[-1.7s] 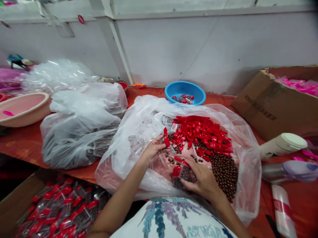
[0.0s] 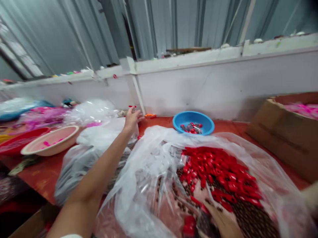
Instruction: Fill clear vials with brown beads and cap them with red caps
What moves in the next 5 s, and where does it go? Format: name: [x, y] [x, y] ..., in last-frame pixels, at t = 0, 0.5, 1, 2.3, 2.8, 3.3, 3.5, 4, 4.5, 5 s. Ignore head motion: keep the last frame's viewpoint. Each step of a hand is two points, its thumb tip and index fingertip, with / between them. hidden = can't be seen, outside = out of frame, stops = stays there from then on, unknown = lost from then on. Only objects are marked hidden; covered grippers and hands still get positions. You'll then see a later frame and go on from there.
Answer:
bunch of filled red-capped vials: [196, 219] [199, 216] [195, 216] [193, 220] [193, 225] [187, 219] [186, 202] [193, 123] hidden hidden
left hand: [140, 110]/[137, 106] [191, 194]/[202, 200] [182, 193]/[199, 198] [187, 198]/[192, 195] [199, 234]/[194, 213] [193, 218]/[191, 200] [187, 191]/[187, 181] unknown

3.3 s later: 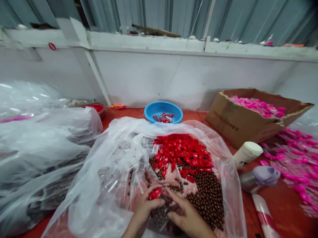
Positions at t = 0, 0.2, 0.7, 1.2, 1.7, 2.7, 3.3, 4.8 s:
bunch of filled red-capped vials: [158, 206] [157, 191] [164, 115] hidden hidden hidden hidden hidden
large translucent plastic bag of parts: [152, 182] [152, 182] [152, 182] [152, 182] [152, 182] [146, 175] [155, 181] [147, 191]
clear vial: hidden hidden hidden hidden hidden [159, 185] [153, 185] [153, 194]
left hand: [164, 204]/[163, 188] [159, 180]/[159, 171] unknown
right hand: [171, 217]/[165, 190] [174, 207]/[172, 182] [185, 199]/[182, 185] [192, 190]/[185, 183] [192, 175]/[185, 164] outside/[210, 235] [217, 226]/[208, 226] outside

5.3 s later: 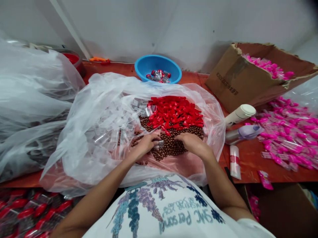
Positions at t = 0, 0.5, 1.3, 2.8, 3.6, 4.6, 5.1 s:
clear vial: [159, 143] [171, 143] [163, 138] [157, 141] [153, 146] [156, 147] [156, 152]
red cap: hidden hidden hidden [158, 133] [154, 139] [157, 139] [156, 144]
left hand: [160, 143]/[163, 142] [169, 142]/[171, 139] [161, 140]/[162, 135] [156, 140]/[157, 132] [153, 135]/[157, 129] [154, 134]/[159, 132] [154, 139]/[160, 136]
right hand: [185, 142]/[174, 140] [187, 134]/[178, 132] [177, 131]/[170, 129] [157, 148]/[156, 130] [156, 153]/[156, 134] [156, 153]/[155, 134] [155, 157]/[154, 143]

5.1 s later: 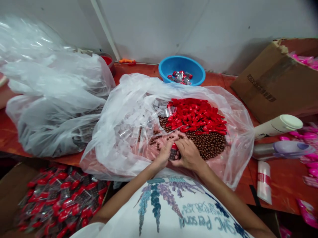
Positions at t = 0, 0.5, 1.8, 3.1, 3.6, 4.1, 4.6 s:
clear vial: [173, 153] [172, 151] [171, 142] hidden hidden hidden hidden
red cap: [174, 145] [173, 143] [170, 135] hidden hidden hidden hidden
clear vial: hidden hidden hidden hidden [171, 140] [189, 141] [193, 143]
red cap: hidden hidden hidden hidden [198, 136] [207, 140] [214, 137]
left hand: [173, 140]/[178, 137] [172, 138]/[180, 139] [157, 134]/[159, 129] [162, 150]/[163, 136] [173, 145]/[174, 141] [193, 144]/[192, 142] [196, 145]/[197, 141]
right hand: [172, 158]/[172, 144] [172, 158]/[172, 139] [173, 149]/[169, 134] [191, 133]/[189, 130] [197, 143]/[201, 132] [204, 146]/[204, 140] [211, 142]/[207, 140]

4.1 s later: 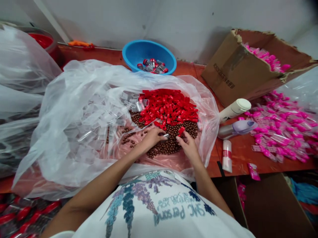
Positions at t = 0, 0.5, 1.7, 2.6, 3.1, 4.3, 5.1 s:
clear vial: [163, 136] [167, 137] [156, 144] [153, 144] [149, 142] [152, 148] [154, 147]
red cap: [181, 132] [186, 128] [163, 136] [156, 136] [152, 135] [157, 140] [156, 138]
left hand: [168, 138]/[168, 135] [170, 138]/[171, 133] [157, 144]/[160, 138] [153, 131]/[161, 131] [148, 130]/[158, 133] [154, 134]/[164, 139] [152, 132]/[163, 138]
right hand: [178, 137]/[178, 131] [183, 133]/[180, 131] [163, 142]/[159, 133] [158, 148]/[157, 129] [172, 136]/[168, 135] [159, 136]/[156, 135] [152, 154]/[154, 133]

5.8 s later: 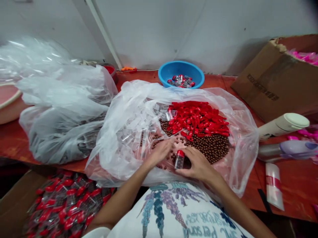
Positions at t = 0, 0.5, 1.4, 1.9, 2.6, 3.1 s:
clear vial: [179, 161] [168, 166] [166, 157] [166, 157] [166, 157] hidden
red cap: [181, 153] [165, 158] [161, 151] [161, 151] hidden hidden
clear vial: hidden [159, 126] [202, 152] [201, 147] [176, 140] [182, 142]
left hand: [175, 140]/[178, 141] [162, 129]/[164, 122] [200, 155]/[201, 149] [201, 152]/[197, 145] [179, 147]/[178, 139] [180, 146]/[181, 142]
right hand: [179, 171]/[178, 151] [166, 182]/[165, 153] [215, 153]/[210, 148] [214, 147]/[208, 142] [189, 139]/[186, 135] [191, 139]/[188, 133]

